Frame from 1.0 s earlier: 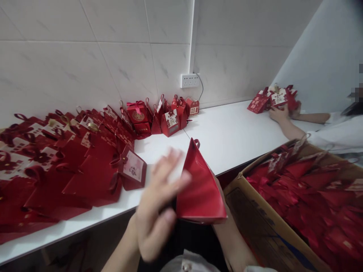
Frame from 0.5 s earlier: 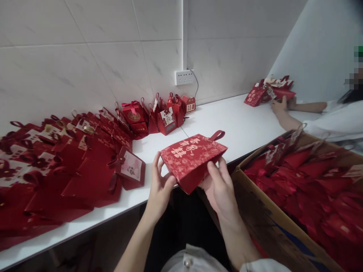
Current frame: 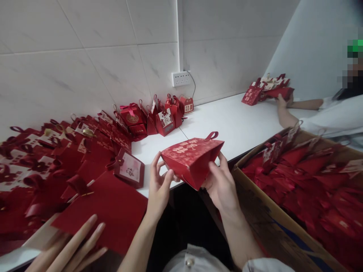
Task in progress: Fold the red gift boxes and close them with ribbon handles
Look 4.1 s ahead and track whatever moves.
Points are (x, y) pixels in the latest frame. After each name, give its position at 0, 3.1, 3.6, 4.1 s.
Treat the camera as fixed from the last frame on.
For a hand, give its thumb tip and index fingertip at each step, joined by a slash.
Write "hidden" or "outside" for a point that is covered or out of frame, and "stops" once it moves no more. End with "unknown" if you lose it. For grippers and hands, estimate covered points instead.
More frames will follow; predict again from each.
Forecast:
red floral gift box with gold characters: (192, 160) (237, 187) (205, 175) (201, 177)
left hand: (172, 169)/(161, 152) (218, 203)/(206, 172) (210, 207)/(205, 191) (179, 180)/(170, 159)

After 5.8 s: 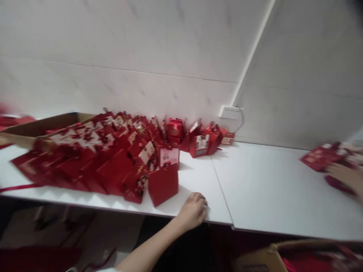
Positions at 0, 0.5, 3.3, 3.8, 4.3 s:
red gift box with pink wedding illustration: (169, 157) (169, 157) hidden (262, 186) (262, 186)
red gift box with window: (115, 174) (115, 174) (115, 174) (115, 176) (118, 183)
red gift box with cream tag: (147, 156) (147, 156) (147, 156) (147, 156) (140, 159)
left hand: (202, 210)/(208, 206) (185, 227)/(191, 229) (221, 202)/(220, 183) (111, 178)/(104, 175) (110, 181)/(110, 177)

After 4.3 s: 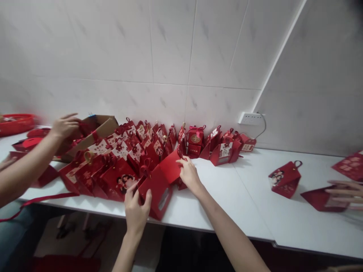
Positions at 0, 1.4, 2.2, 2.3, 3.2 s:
red gift box with window: (155, 193) (279, 171) (279, 171) (279, 171) hidden
red gift box with cream tag: (171, 168) hidden hidden (303, 189) (303, 189)
dark red gift box with ribbon loop: hidden (159, 150) (168, 189) (174, 189) (288, 174)
red patterned gift box with gold ornament: hidden (182, 155) (175, 156) (173, 157) (308, 174)
left hand: (148, 191)/(145, 186) (162, 156)/(153, 147) (167, 194)/(164, 186) (172, 198)/(168, 191) (273, 192)/(271, 180)

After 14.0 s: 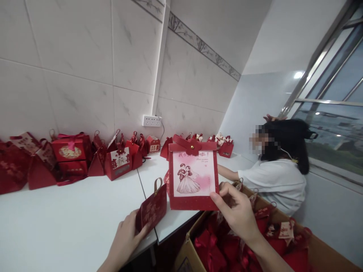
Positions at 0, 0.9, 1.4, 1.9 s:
red gift box with pink wedding illustration: (193, 175) (204, 170) (208, 169) (212, 167)
dark red gift box with gold handle: (152, 208) (152, 207) (154, 202) (151, 200)

